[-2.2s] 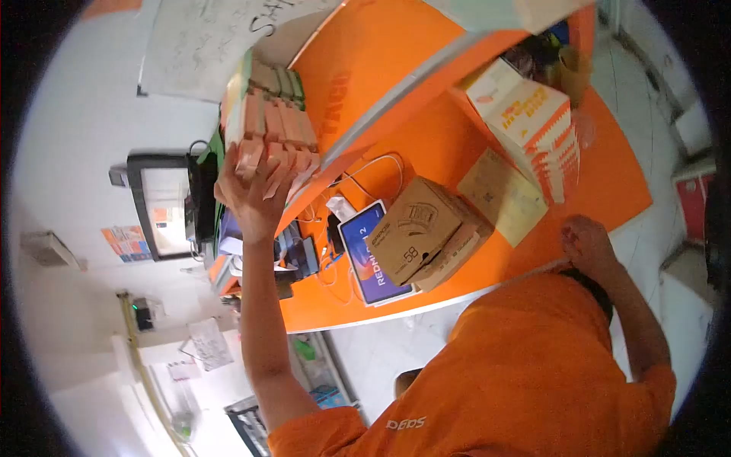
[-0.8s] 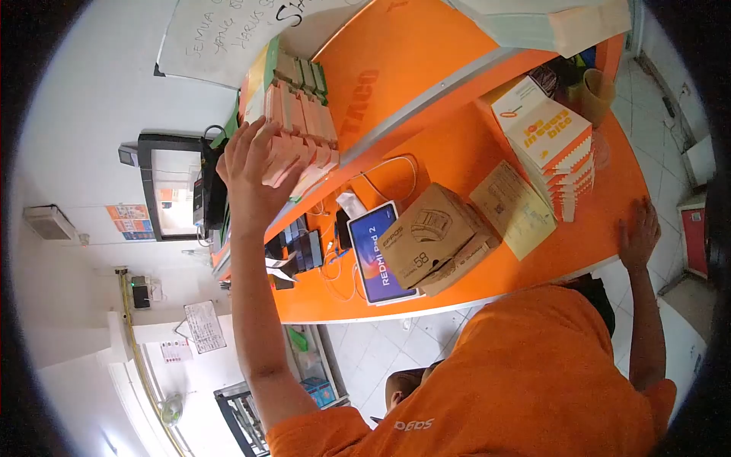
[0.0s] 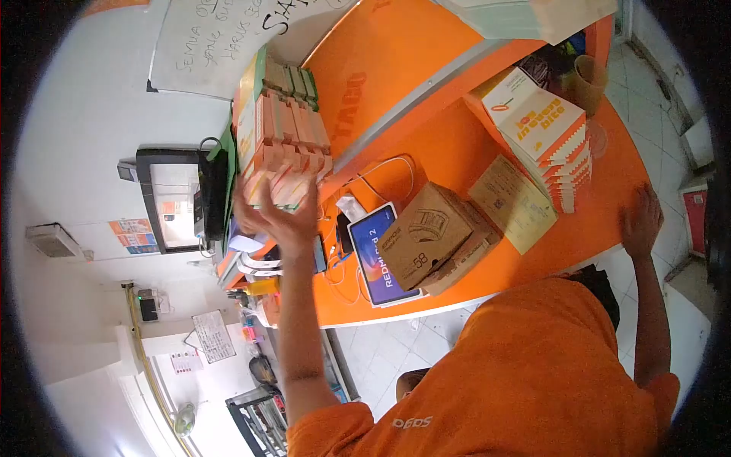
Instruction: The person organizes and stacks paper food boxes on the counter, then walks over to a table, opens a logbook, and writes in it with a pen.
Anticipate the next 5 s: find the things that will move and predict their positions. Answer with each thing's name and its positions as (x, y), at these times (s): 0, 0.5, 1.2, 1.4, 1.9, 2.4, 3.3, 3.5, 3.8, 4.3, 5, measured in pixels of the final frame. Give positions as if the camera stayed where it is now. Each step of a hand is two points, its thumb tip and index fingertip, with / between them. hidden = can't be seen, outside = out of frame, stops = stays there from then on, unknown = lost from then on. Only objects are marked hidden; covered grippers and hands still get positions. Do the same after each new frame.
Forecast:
left hand: (316, 181)/(270, 176) (350, 192)/(314, 176) (322, 185)/(278, 183) (320, 181)/(274, 180) (335, 215)/(294, 209) (508, 326)/(487, 314) (637, 383)/(637, 376) (651, 370)/(652, 364) unknown
right hand: (629, 207)/(643, 185) (626, 207)/(641, 188) (622, 211)/(640, 192) (622, 209)/(639, 191) (620, 208)/(638, 188) (613, 234)/(617, 192) (680, 313)/(683, 295) unknown

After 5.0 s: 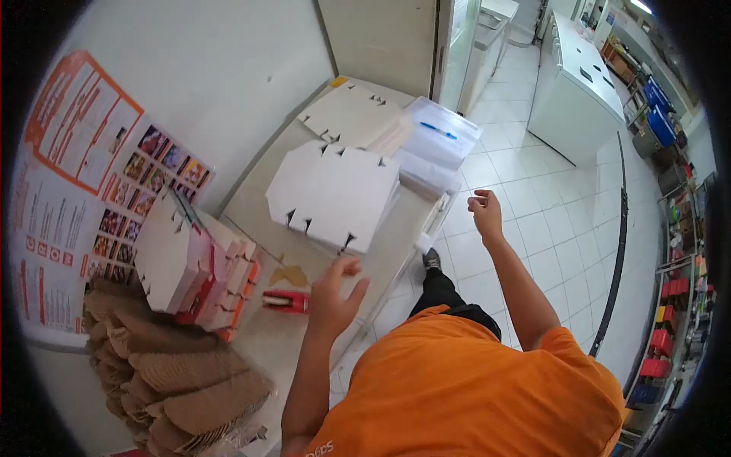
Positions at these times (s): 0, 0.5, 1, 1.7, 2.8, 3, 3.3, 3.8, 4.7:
open logbook: (434, 143) (434, 143) (434, 143) (428, 136) (428, 138) (428, 138) (427, 136) (427, 129) (427, 140)
stack of cream flat box blanks: (354, 117) (357, 114) (331, 114) stops
left hand: (367, 279)/(357, 262) (441, 142)/(424, 133) (426, 161)/(405, 166) (431, 137)/(414, 140) (454, 152)/(421, 154) (455, 150)/(420, 156) (455, 135)/(422, 145) (437, 127)/(406, 121) (438, 152)/(402, 147)
right hand: (471, 200)/(475, 194) (390, 110)/(402, 118) (355, 98)/(364, 100) (448, 116)/(442, 117) (462, 113)/(458, 113) (463, 112)/(458, 110) (458, 119)/(454, 114) (450, 114)/(446, 118) (461, 108)/(456, 108)

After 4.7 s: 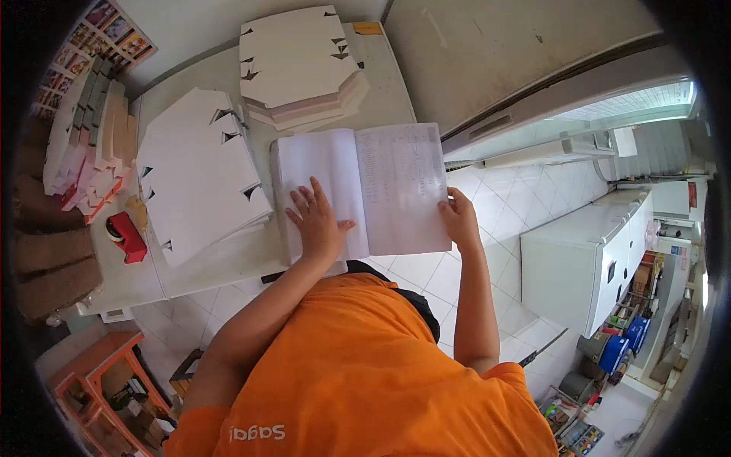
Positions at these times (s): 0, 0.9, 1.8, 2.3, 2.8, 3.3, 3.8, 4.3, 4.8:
left hand: (350, 221)/(310, 180) (312, 196)/(323, 208) (314, 204)/(314, 210) (299, 208)/(293, 211) (296, 214)/(288, 221) (296, 214)/(287, 225) (297, 215)/(288, 225) (296, 215)/(288, 223) (298, 222)/(290, 213)
right hand: (439, 202)/(437, 192) (389, 204)/(413, 171) (431, 204)/(431, 212) (434, 205)/(436, 214) (435, 205)/(436, 214) stops

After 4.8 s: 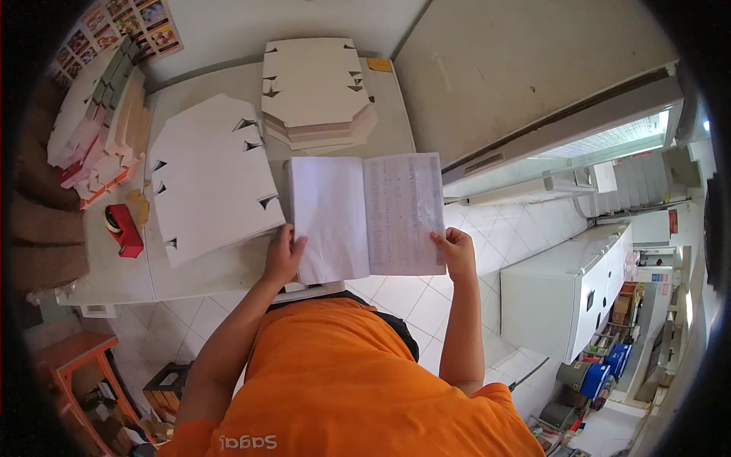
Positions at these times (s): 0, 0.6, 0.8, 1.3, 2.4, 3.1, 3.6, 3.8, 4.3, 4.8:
left hand: (305, 237)/(298, 229) (215, 348)/(208, 342) (227, 389)/(223, 393) (228, 420)/(230, 419) (137, 425)/(139, 424) (98, 433)/(98, 423) unknown
right hand: (433, 234)/(438, 241) (294, 291)/(284, 271) unknown

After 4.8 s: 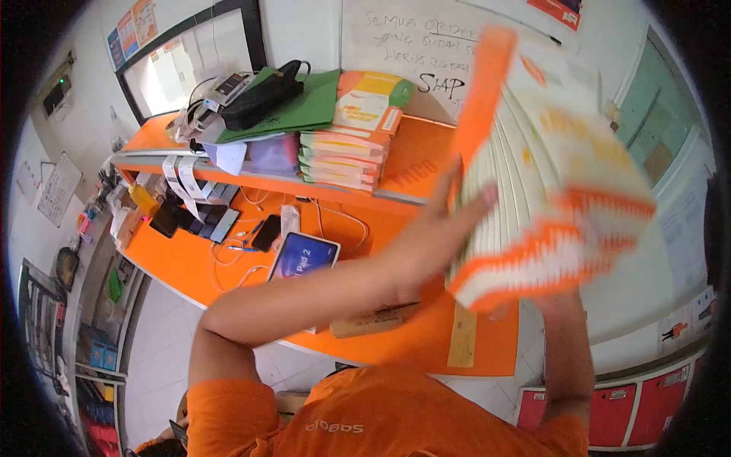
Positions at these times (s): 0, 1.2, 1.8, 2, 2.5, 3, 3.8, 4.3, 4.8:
stack of orange and white printed food boxes: (543, 183) (364, 63) (364, 63) (364, 63) (364, 63) hidden hidden hidden hidden
yellow paper sheet: (463, 337) (463, 337) (439, 324) (436, 319) (451, 333) (528, 406) hidden hidden hidden
left hand: (492, 186)/(457, 170) (259, 124)/(252, 124) (270, 225)/(291, 199) (371, 382)/(389, 375) (450, 367)/(441, 339) outside/(533, 447) outside unknown
right hand: (556, 221)/(529, 207) (462, 199)/(460, 197) (439, 352)/(464, 343) (451, 360)/(472, 350) outside outside outside unknown

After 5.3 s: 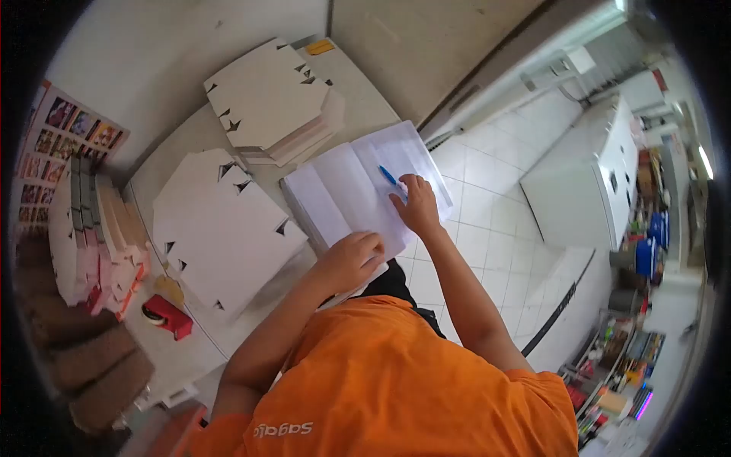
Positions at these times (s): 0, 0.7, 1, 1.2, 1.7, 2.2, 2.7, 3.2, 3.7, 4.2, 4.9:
blue pen: (393, 182) (442, 170) (437, 169) (422, 168) (425, 163) stops
left hand: (381, 261)/(377, 250) (411, 224)/(400, 183) (407, 219)/(406, 181) (424, 219)/(405, 178) (425, 209)/(410, 163) (425, 208)/(411, 163) (426, 209)/(411, 166) (426, 209)/(410, 162) (426, 210)/(410, 167) (424, 210)/(409, 167) (429, 190)/(410, 167)
right hand: (397, 194)/(404, 178) (430, 155)/(425, 159) (420, 161)/(419, 160) (407, 163)/(408, 157) (410, 157)/(416, 153) stops

